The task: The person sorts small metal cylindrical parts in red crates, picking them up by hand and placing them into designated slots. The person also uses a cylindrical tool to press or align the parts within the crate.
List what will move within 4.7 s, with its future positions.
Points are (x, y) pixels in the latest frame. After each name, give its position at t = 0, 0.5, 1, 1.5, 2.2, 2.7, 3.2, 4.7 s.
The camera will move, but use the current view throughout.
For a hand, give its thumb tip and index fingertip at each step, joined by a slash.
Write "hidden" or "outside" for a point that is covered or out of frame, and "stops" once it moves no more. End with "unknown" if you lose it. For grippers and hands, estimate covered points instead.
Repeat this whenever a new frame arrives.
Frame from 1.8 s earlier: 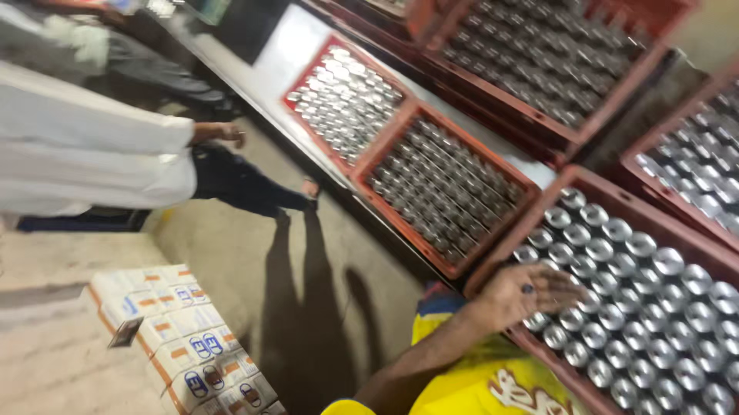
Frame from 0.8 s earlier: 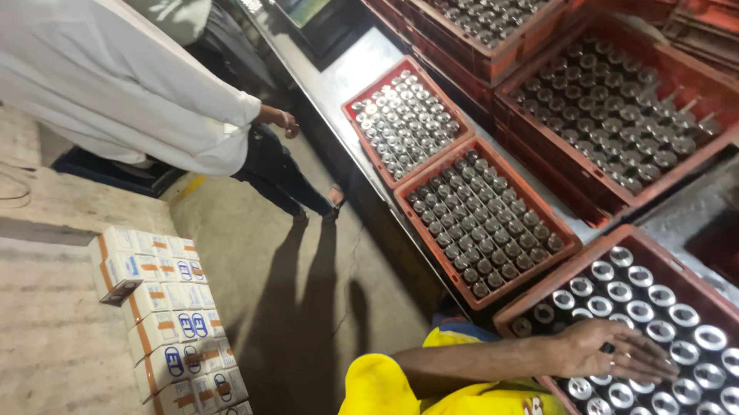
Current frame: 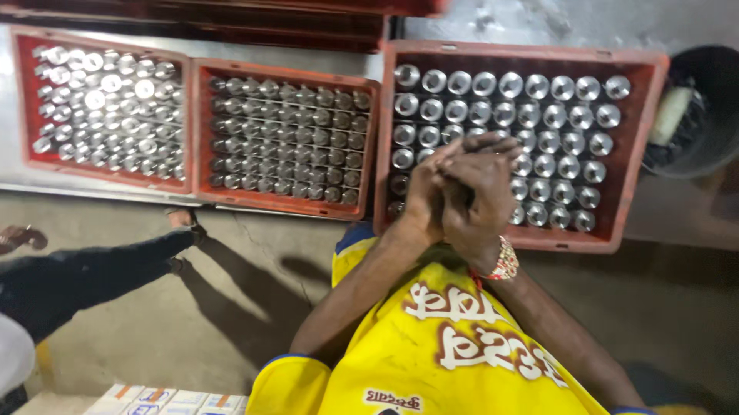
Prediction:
handful of small black caps: (459, 176) (444, 189) (441, 184) (454, 179) (448, 185) (447, 185) (453, 192) (440, 180)
left hand: (454, 142)/(498, 139) (438, 157)/(473, 157) (438, 153)/(472, 155) (449, 149)/(480, 150) (441, 156)/(472, 159) (443, 156)/(479, 158) (451, 161)/(484, 168) (435, 154)/(467, 157)
right hand: (458, 180)/(466, 175) (523, 220)/(536, 218) (514, 239)/(516, 235) (472, 210)/(488, 201) (516, 222)/(512, 213) (468, 193)/(471, 179) (476, 191)/(483, 183) (462, 201)/(465, 192)

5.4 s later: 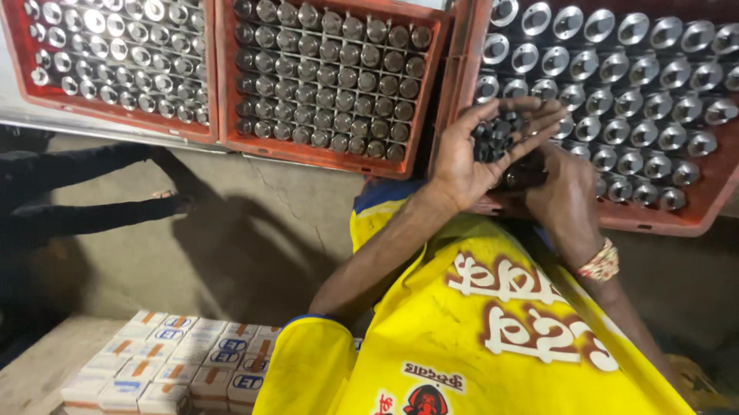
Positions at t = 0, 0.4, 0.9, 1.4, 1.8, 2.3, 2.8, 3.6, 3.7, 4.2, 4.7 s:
handful of small black caps: (497, 136) (506, 136) (483, 128) (479, 127) (480, 128) (484, 129) (461, 120) hidden hidden hidden hidden
left hand: (492, 99)/(534, 111) (495, 107)/(539, 115) (474, 101)/(514, 103) (466, 101)/(508, 105) (468, 100)/(510, 101) (467, 104)/(511, 100) (443, 99)/(480, 90) (675, 196)/(689, 177) (722, 200)/outside (586, 116)/(608, 84) (456, 141)/(433, 108)
right hand: (527, 178)/(533, 146) (503, 174)/(516, 158) (522, 192)/(508, 176) (497, 193)/(505, 155) (486, 167)/(493, 153) (474, 176)/(478, 165) (481, 186)/(473, 162) (674, 140)/(633, 120) (715, 147)/(686, 116) outside unknown

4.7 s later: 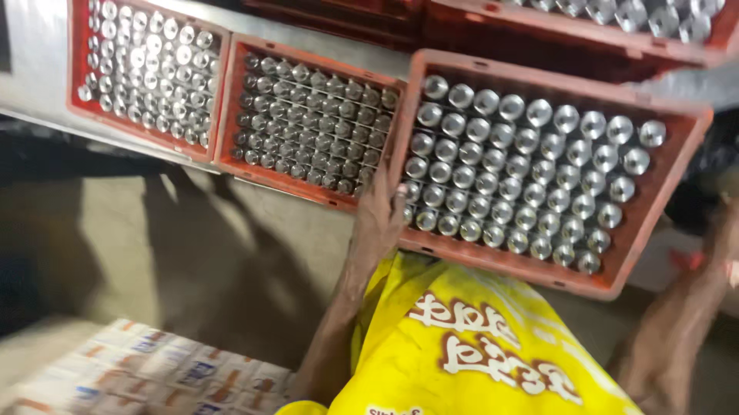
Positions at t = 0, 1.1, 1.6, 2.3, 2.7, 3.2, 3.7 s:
cream cylindrical tool: hidden (567, 93) (640, 127) (620, 206) (627, 264) (632, 274) (627, 274)
left hand: (403, 189)/(386, 159) (422, 190)/(403, 160) (418, 191)/(399, 159) (483, 120)/(493, 106) (457, 123)/(464, 113) (457, 151)/(474, 131) (465, 168)/(493, 149)

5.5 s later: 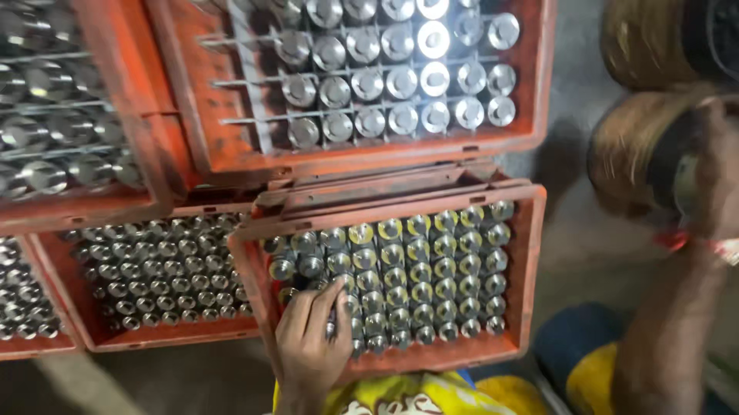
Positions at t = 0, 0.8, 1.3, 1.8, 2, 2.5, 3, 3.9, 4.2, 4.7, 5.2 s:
cream cylindrical tool: (689, 184) hidden hidden (557, 285) (537, 296) (510, 300) (503, 305) (469, 283) (456, 274) (470, 275) hidden
shiny metal cylindrical part: hidden hidden hidden hidden hidden (362, 255) (305, 305) (325, 279) (325, 279) (329, 254) hidden
left hand: (342, 296)/(341, 282) (314, 321)/(309, 307) (321, 330)/(318, 317) (380, 263)/(393, 243) (388, 259)/(397, 246) (348, 271)/(369, 247) (298, 340)/(285, 290) (391, 305)/(380, 291) (379, 279)/(370, 250) (376, 262)/(387, 231) (311, 320)/(305, 307)

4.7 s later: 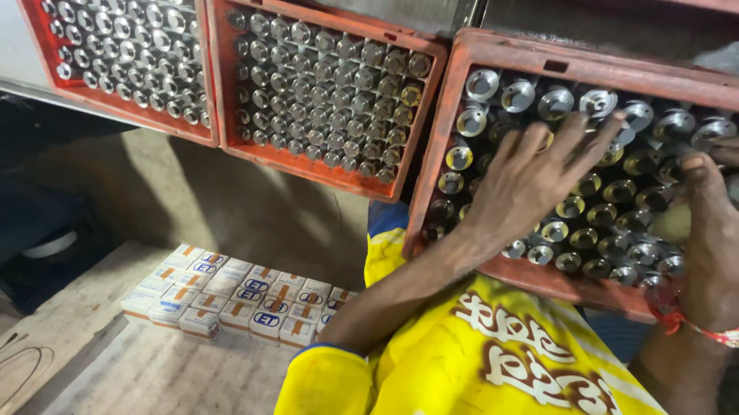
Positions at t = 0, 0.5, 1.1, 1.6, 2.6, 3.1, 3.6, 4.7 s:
cream cylindrical tool: (681, 219) hidden hidden hidden hidden (619, 309) (662, 311) (673, 129)
left hand: (553, 164)/(604, 129) (469, 193)/(475, 176) (461, 183)/(467, 165) (467, 164)/(465, 159) (457, 158)/(459, 155) (567, 179)/(583, 163) outside (469, 174)/(446, 140)
right hand: (699, 167)/(675, 163) (587, 125)/(600, 122) (593, 117)/(587, 128) (592, 116)/(592, 106) (621, 103)/(627, 97) (642, 299)/(644, 263) (695, 309)/(702, 270) (615, 109)/(715, 77)

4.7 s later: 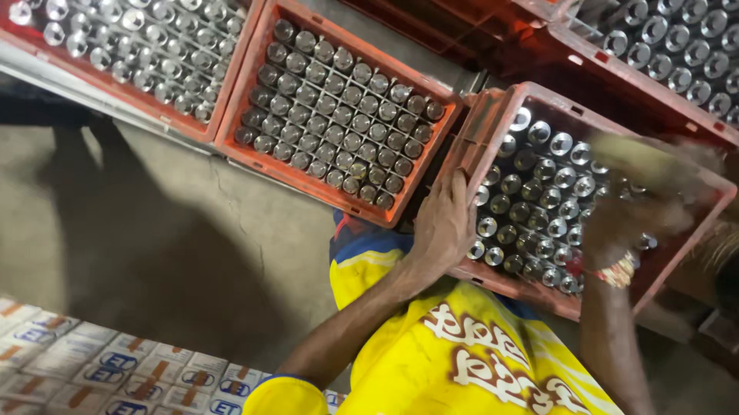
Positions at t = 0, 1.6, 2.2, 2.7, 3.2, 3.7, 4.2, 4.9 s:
cream cylindrical tool: (643, 164) (589, 246) (472, 263) (466, 269) (477, 279) (475, 282) (561, 253) (698, 207)
left hand: (474, 202)/(459, 171) (582, 231)/(590, 215) (478, 225)/(473, 226) (478, 232)/(469, 232) (495, 242)/(489, 241) (495, 246)/(489, 243) (559, 224)/(548, 206) (478, 208)/(480, 164)
right hand: (604, 151)/(667, 133) (701, 245)/(712, 243) unknown

